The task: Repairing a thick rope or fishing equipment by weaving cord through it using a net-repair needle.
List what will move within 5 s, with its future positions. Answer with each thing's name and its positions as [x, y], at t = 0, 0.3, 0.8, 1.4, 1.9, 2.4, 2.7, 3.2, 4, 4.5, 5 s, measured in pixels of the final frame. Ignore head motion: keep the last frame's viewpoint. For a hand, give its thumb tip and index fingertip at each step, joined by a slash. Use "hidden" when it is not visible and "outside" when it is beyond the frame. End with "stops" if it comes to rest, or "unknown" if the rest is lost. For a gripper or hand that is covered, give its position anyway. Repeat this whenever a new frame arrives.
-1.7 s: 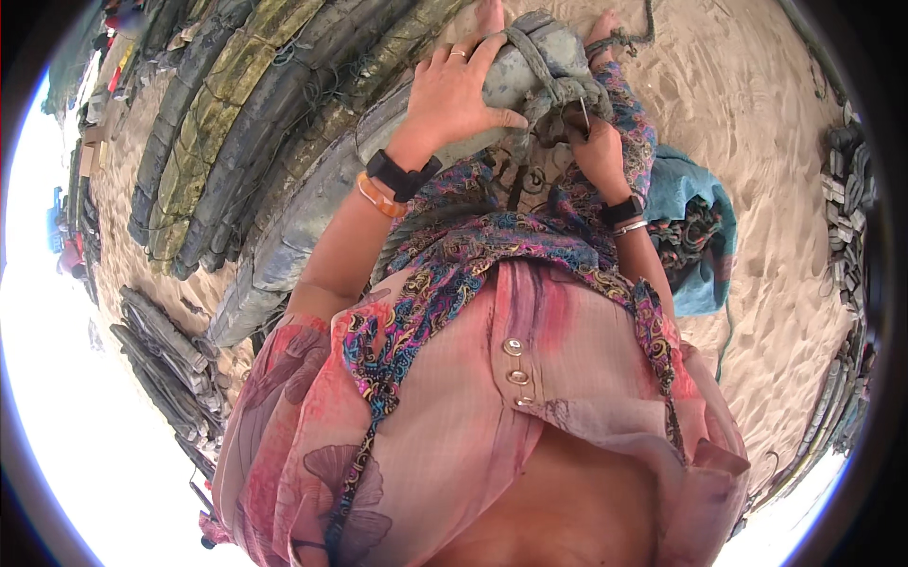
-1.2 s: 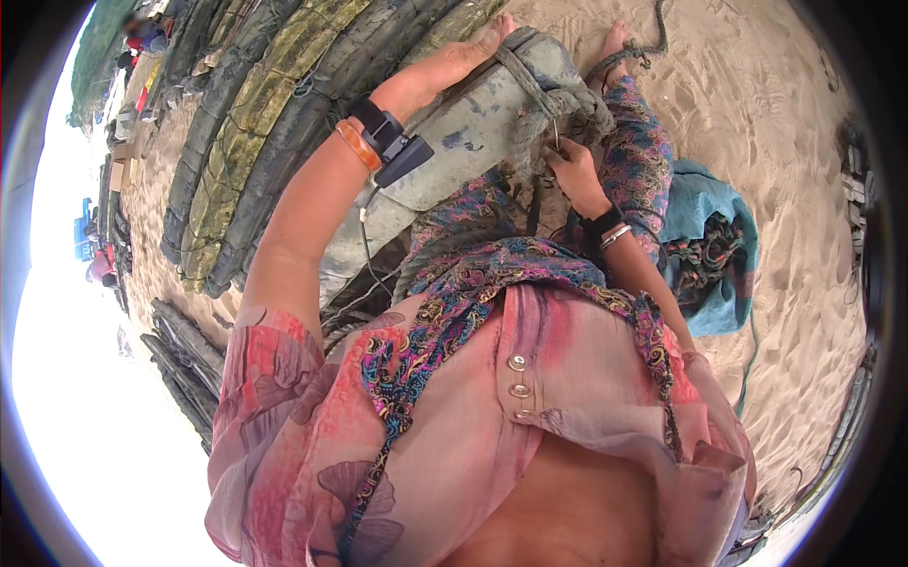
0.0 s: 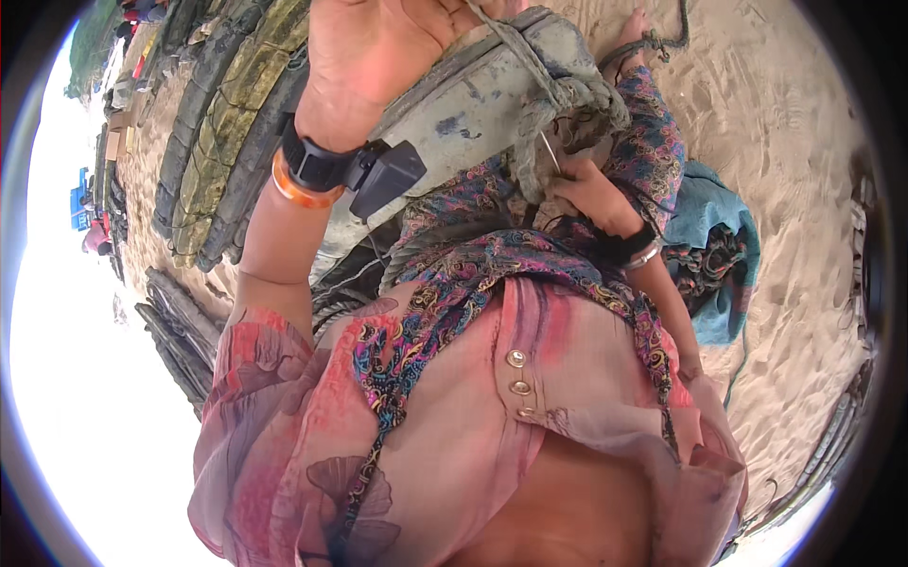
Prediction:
long grey float bundle: [404, 149] [404, 149] [404, 149] [404, 182] [391, 179] [387, 177] [390, 182] [392, 184] [340, 220] [343, 208] [413, 193]
small metal needle tool: [552, 153] [663, 106] [625, 152] [596, 184] [656, 126] [658, 136] [648, 99] [581, 60] [627, 73] [607, 142] [587, 196]
thick grey twisted rope: [570, 96] [557, 120] [568, 112] [576, 105] [578, 94] [579, 90] [574, 91] [532, 119] [556, 123] [578, 128] [570, 107]
thin grey-green cord: [518, 50] [575, 167] [713, 298] [551, 80] [560, 135] [560, 133] [569, 105] [547, 90] [521, 139] [709, 278] [574, 154]
left hand: outside [598, 347]/[638, 306] [576, 272]/[631, 205] [515, 71]/[543, 59] [528, 72]/[547, 72] [520, 71]/[534, 66] [523, 74]/[539, 66] [516, 58]/[538, 53] [676, 320]/[719, 324] [574, 156]/[592, 88] [520, 94]/[541, 75]
right hand: [543, 172]/[541, 178] [655, 103]/[607, 107] unknown

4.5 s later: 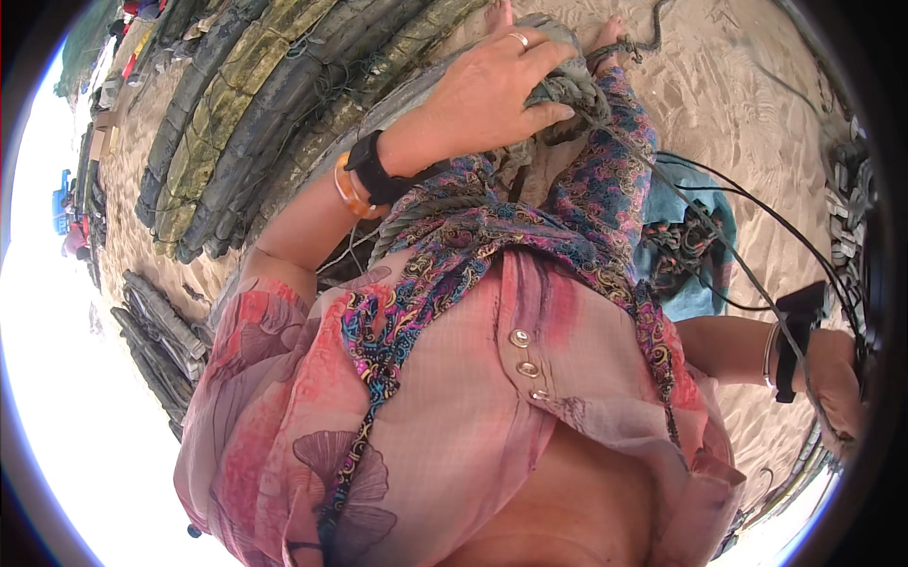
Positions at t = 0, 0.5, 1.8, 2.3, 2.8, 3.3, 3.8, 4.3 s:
long grey float bundle: [362, 139] [415, 154] [366, 157] [366, 157] [366, 157] [377, 155] [349, 162] [352, 164]
small metal needle tool: [592, 107] [575, 160] [686, 48] hidden hidden hidden [550, 115] [612, 115]
thick grey twisted rope: [567, 91] [556, 87] [539, 66] stops
thin grey-green cord: [695, 210] [559, 129] [525, 42] [693, 22] [648, 37] [600, 142] [528, 127] [629, 43]
left hand: [566, 111]/[580, 52] [512, 74]/[532, 57] outside [605, 18]/outside outside [500, 80]/[519, 12] [415, 149]/[397, 72] [405, 159]/[404, 97]
right hand: [850, 213]/[840, 198] [592, 180]/[588, 167] [609, 21]/outside unknown

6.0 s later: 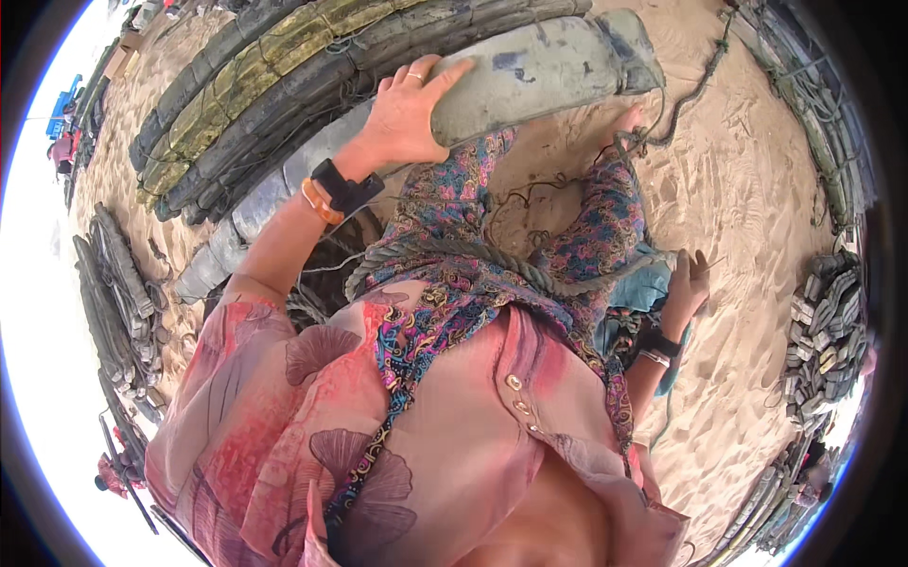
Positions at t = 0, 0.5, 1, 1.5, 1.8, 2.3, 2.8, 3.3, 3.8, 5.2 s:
long grey float bundle: [372, 130] [358, 156] [320, 184] [320, 184] [320, 184] [320, 184] [320, 184] [320, 184] [320, 184] [335, 178]
small metal needle tool: hidden [598, 170] [610, 182] [603, 181] [605, 183] [672, 186] [546, 163] [394, 158] [615, 157] [546, 179]
thin grey-green cord: hidden hidden [321, 268] [358, 256] [359, 260] [336, 230] [396, 145] [314, 149] [356, 144] [354, 120]
left hand: [439, 142]/[470, 63] [439, 157]/[441, 95] [244, 258]/[240, 268] [304, 235]/[315, 235] [325, 258]/[328, 263] [271, 199]/[281, 196] [423, 153]/[453, 125] [205, 44]/[216, 51] [252, 63]/[278, 68] [358, 188]/[336, 132]
right hand: [683, 256]/[695, 252] [570, 186]/[567, 185] [585, 181]/[581, 183] [576, 189]/[572, 190] [576, 201]/[572, 201] [627, 178]/[626, 174] [411, 23]/[419, 32] [406, 204]/[390, 178] [596, 174]/[595, 173] [527, 191]/[525, 198]

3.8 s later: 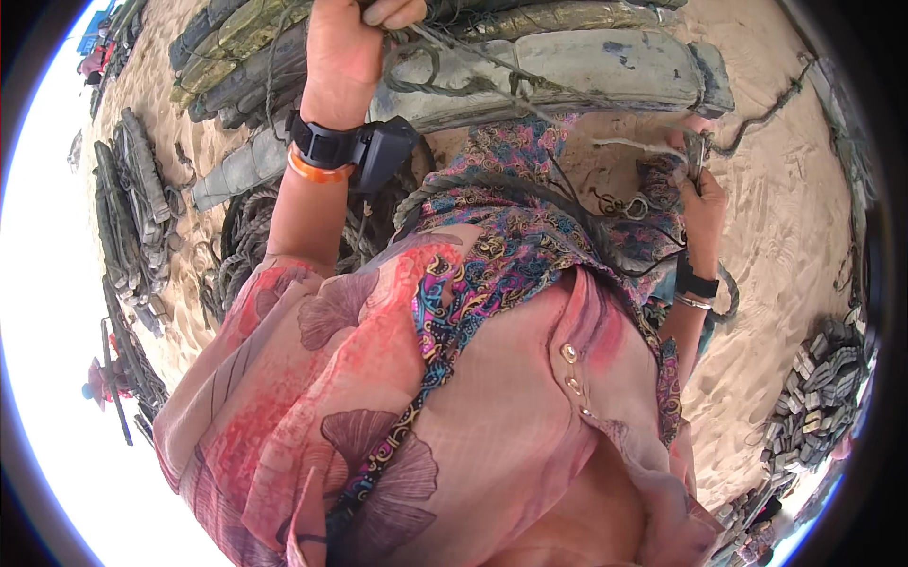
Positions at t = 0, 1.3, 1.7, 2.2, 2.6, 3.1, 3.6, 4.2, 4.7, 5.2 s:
long grey float bundle: [418, 88] [408, 98] [438, 89] outside hidden outside outside outside outside outside
small metal needle tool: [699, 159] [625, 156] [632, 166] [672, 159] [671, 162] [652, 127] [658, 148] [648, 136] stops
thin grey-green cord: [454, 64] [425, 42] [423, 48] outside hidden outside outside outside outside outside
left hand: outside [426, 115]/[410, 52] [411, 143]/[424, 54] [392, 63]/outside unknown
right hand: [678, 169]/[676, 167] [603, 162]/[598, 169] [612, 170]/[607, 173] [652, 158]/[645, 153] [654, 153]/[649, 154] [634, 127]/[630, 126] [638, 146]/[632, 141] [628, 139]/[622, 133] stops

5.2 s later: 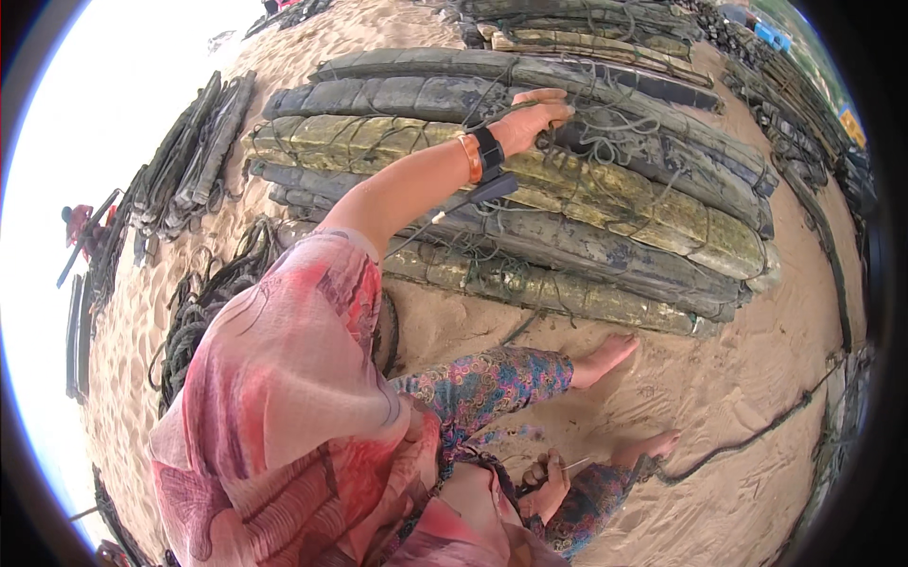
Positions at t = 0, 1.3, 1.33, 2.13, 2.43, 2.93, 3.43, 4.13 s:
long grey float bundle: [553, 77] [553, 77] [553, 77] [553, 77] [553, 77] [553, 77] [589, 85] [588, 88]
small metal needle tool: [573, 465] [565, 483] [565, 482] hidden hidden [619, 498] [640, 465] [646, 464]
left hand: [566, 102]/[567, 98] [371, 184]/[376, 193] [375, 191]/[381, 200] unknown
right hand: [554, 457]/[552, 449] [553, 471]/[549, 469] [554, 470]/[550, 468] [559, 538]/[558, 529] [554, 536]/[553, 525] [601, 502]/[600, 495] [628, 461]/[624, 457] [633, 466]/[630, 462]

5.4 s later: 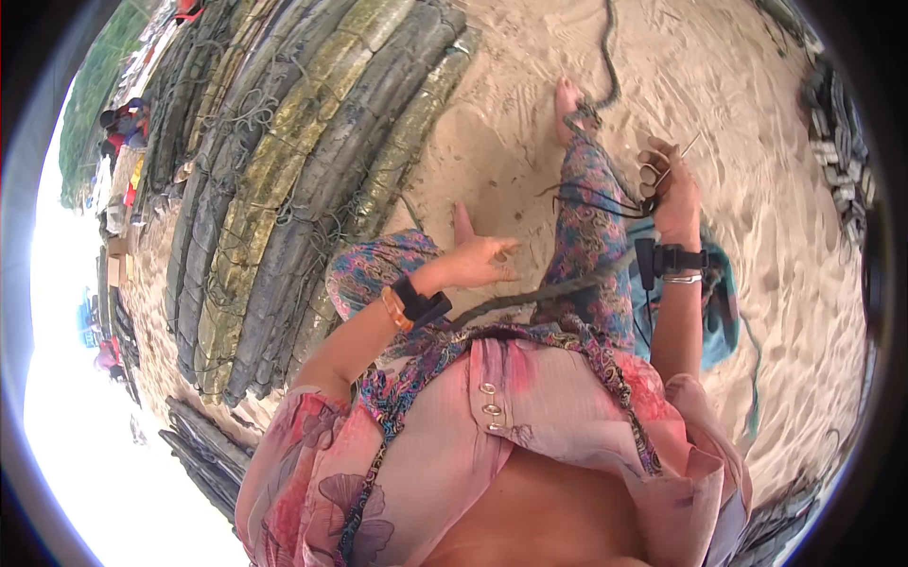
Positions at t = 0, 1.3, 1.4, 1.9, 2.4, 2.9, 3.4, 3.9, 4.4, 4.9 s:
small metal needle tool: [685, 150] [589, 151] [582, 157] [527, 202] [428, 286] [562, 174] [692, 66] [645, 102] [535, 188] hidden
thick grey twisted rope: [546, 292] [426, 241] [417, 254] [470, 233] [428, 152] [499, 152] [516, 153] [523, 190] [541, 203] [455, 141]
left hand: [512, 277]/[514, 243] [134, 521]/[150, 522] [144, 516]/[153, 512] [203, 403]/[193, 400] [450, 195]/[458, 187] [435, 385]/[431, 335] [346, 333]/[347, 319] [384, 341]/[382, 329] [361, 332]/[366, 330] [363, 340]/[361, 331]
right hand: [667, 151]/[647, 145] [584, 165]/[594, 173] [572, 159]/[587, 165] [538, 169]/[535, 159] [441, 329]/[434, 287] [548, 76]/[529, 83] [628, 43]/[619, 58] [563, 102]/[563, 94] [430, 223]/[423, 222] [451, 203]/[445, 189]

